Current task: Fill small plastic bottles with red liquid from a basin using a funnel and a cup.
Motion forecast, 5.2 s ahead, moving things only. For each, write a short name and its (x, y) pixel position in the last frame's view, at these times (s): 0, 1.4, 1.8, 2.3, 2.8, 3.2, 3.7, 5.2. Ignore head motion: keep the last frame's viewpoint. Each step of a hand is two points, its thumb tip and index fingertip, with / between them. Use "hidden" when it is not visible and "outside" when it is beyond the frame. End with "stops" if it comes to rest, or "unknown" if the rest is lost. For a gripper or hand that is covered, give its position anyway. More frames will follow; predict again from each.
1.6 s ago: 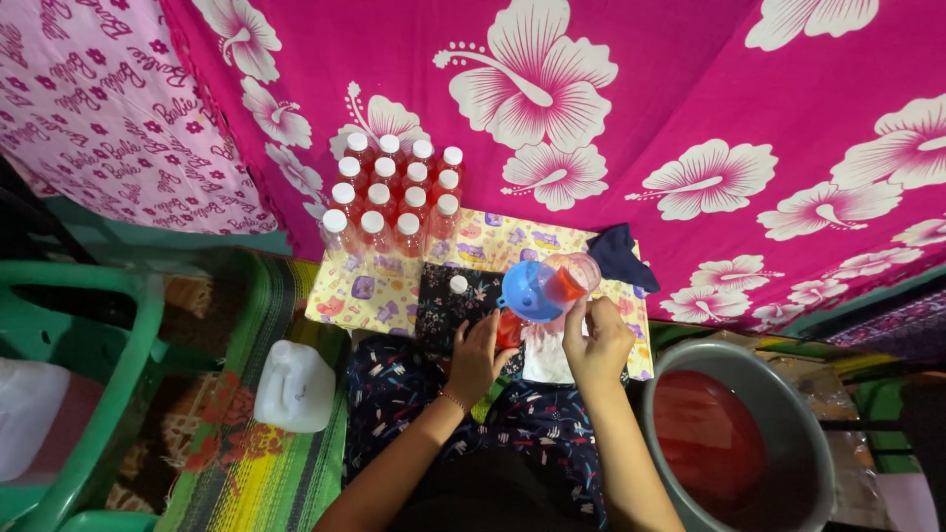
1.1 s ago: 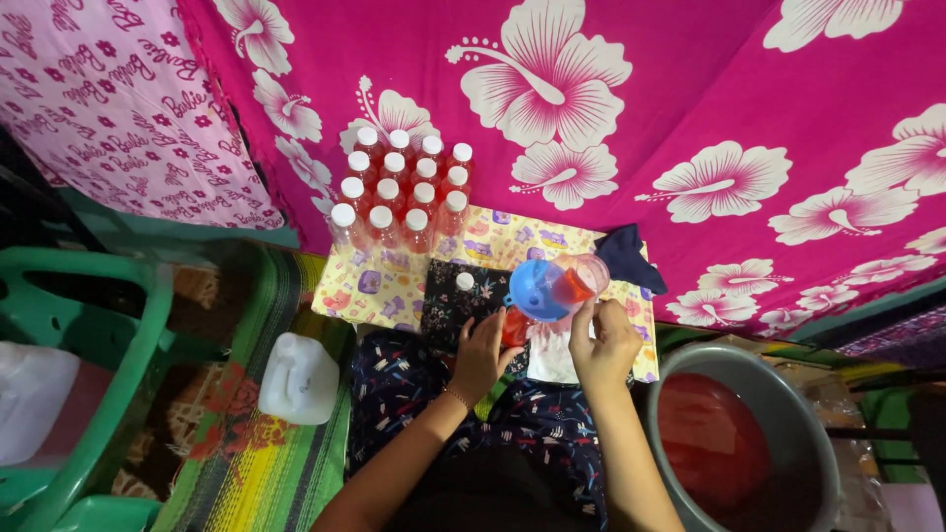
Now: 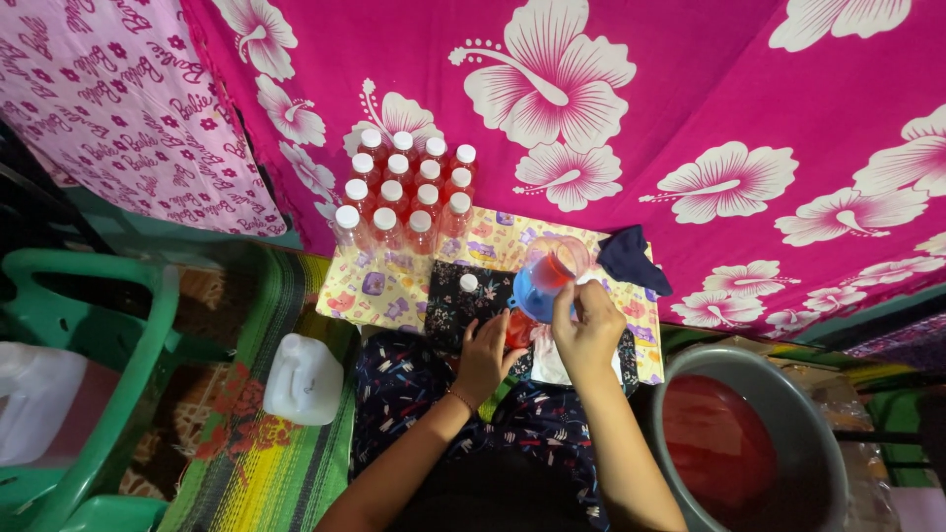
clear plastic measuring cup: (557, 263) (583, 252) (593, 261) (588, 273) (572, 268) (562, 256) (556, 245) (591, 259)
right hand: (570, 283)/(569, 310) (591, 272)/(589, 297) (600, 280)/(597, 307) (596, 295)/(591, 322) (582, 291)/(576, 316) (572, 278)/(569, 303) (567, 265)/(563, 289) (598, 280)/(595, 305)

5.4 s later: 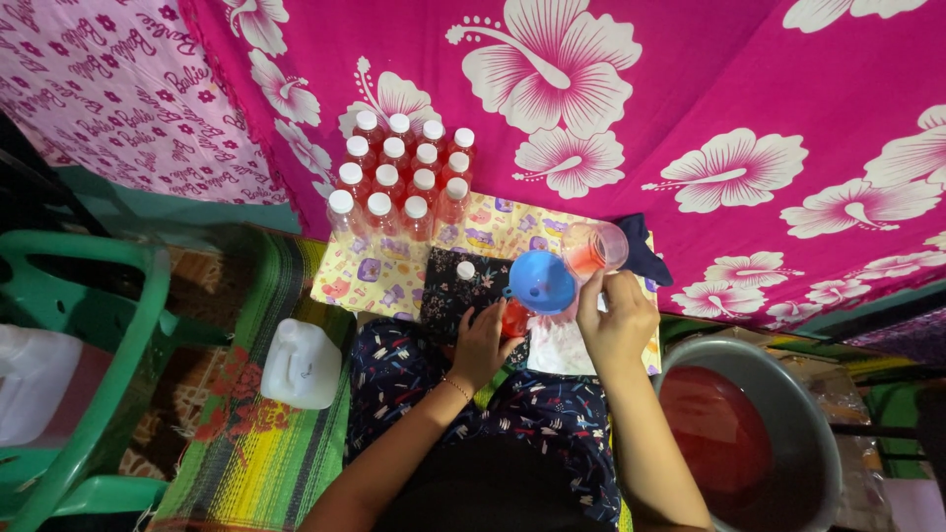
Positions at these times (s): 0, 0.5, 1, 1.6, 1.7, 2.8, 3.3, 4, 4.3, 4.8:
clear plastic measuring cup: (594, 248) (586, 261) (568, 257) (563, 234) (565, 233) (593, 264) (568, 276) (562, 252) (576, 251) (576, 272)
right hand: (602, 273)/(597, 298) (594, 284)/(588, 311) (577, 279)/(573, 304) (574, 256)/(571, 283) (574, 255)/(573, 281) (601, 291)/(597, 314) (579, 300)/(578, 324) (570, 276)/(571, 297) (583, 275)/(581, 297) (586, 296)/(582, 319)

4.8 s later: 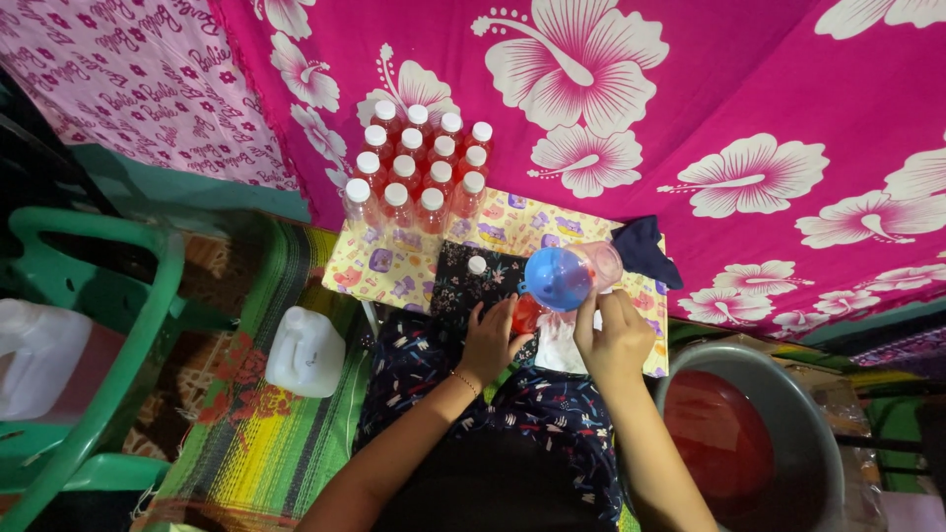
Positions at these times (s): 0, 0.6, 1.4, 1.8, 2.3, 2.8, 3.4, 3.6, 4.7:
clear plastic measuring cup: (590, 269) (572, 254) (589, 264) (569, 270) (579, 252) (582, 284) (572, 265) (579, 276) (570, 280)
right hand: (598, 293)/(594, 316) (579, 281)/(578, 300) (597, 292)/(596, 310) (580, 298)/(579, 315) (584, 282)/(586, 295) (593, 318)/(591, 328) (587, 296)/(586, 308) (591, 307)/(590, 318) (590, 312)/(588, 318)

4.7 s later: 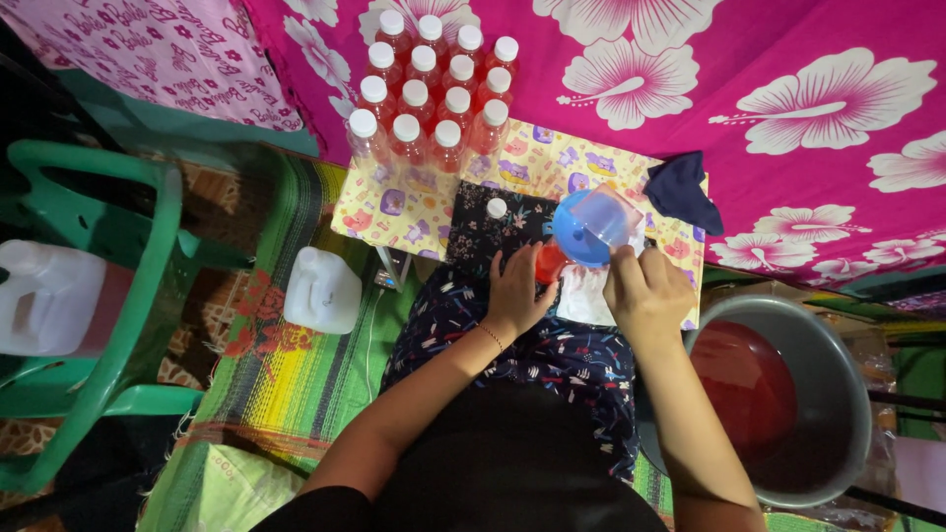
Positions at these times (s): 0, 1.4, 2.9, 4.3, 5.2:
clear plastic measuring cup: (608, 216) (632, 219) (623, 220) (616, 204) (774, 346)
right hand: (629, 252)/(625, 258) (642, 259)/(644, 262) (635, 260)/(637, 263) (625, 238)/(626, 248) (782, 365)/(765, 372)

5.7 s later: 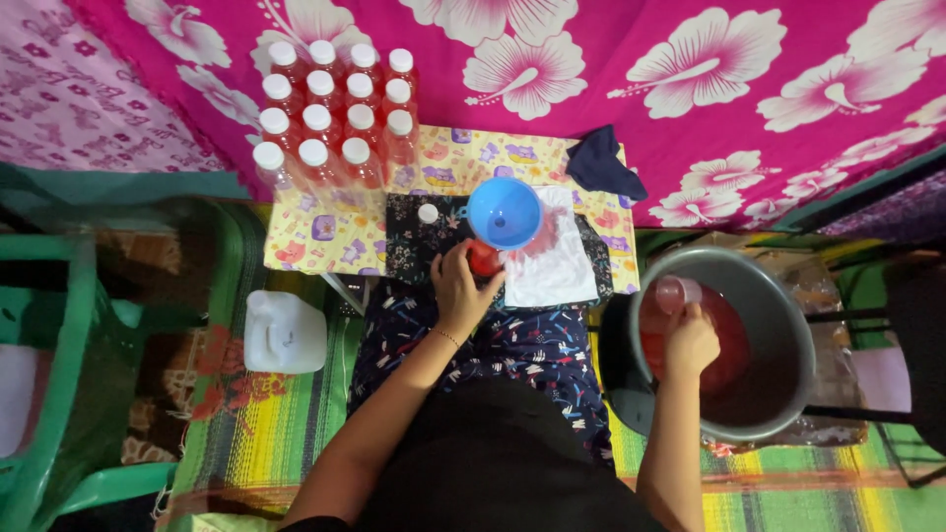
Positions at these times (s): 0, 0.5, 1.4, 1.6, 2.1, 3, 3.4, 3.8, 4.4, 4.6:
clear plastic measuring cup: (677, 296) (693, 295) (674, 302) (669, 302) (663, 305) (651, 314) (650, 315) (700, 318) (696, 332) (671, 344)
right hand: (681, 308)/(686, 312) (692, 306)/(698, 310) (685, 304)/(688, 312) (682, 305)/(686, 311) (673, 307)/(678, 313) (659, 316)/(665, 325) (665, 325)/(665, 329) (712, 334)/(717, 339) (706, 345)/(707, 353) (686, 339)/(689, 358)

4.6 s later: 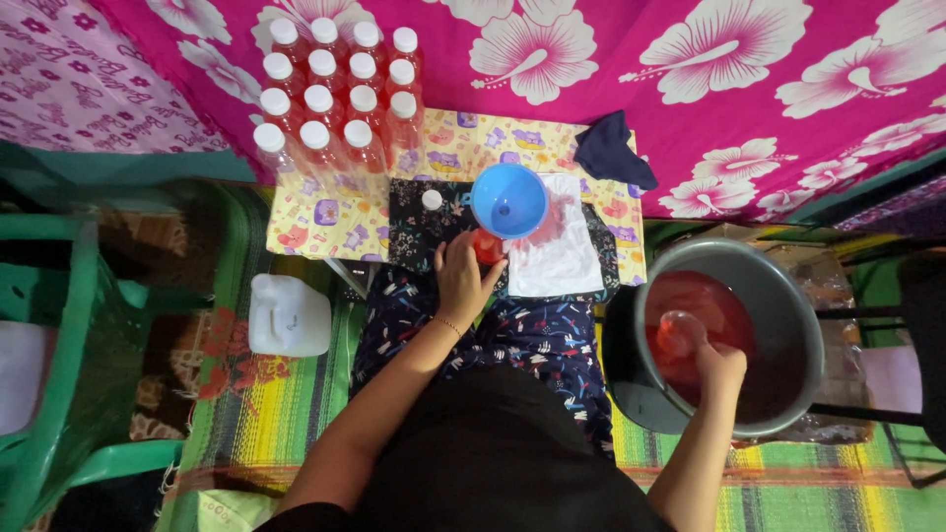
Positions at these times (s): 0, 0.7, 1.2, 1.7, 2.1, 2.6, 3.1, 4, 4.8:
clear plastic measuring cup: (680, 334) (651, 195) (570, 173) (562, 171) (559, 174) (553, 176) (532, 168) (522, 143) (558, 132)
right hand: (696, 329)/(699, 348) (678, 217)/(668, 230) (599, 186)/(591, 214) (588, 189)/(582, 213) (584, 192)/(580, 213) (575, 194)/(571, 219) (557, 187)/(555, 212) (548, 157)/(546, 190) (584, 151)/(576, 179)

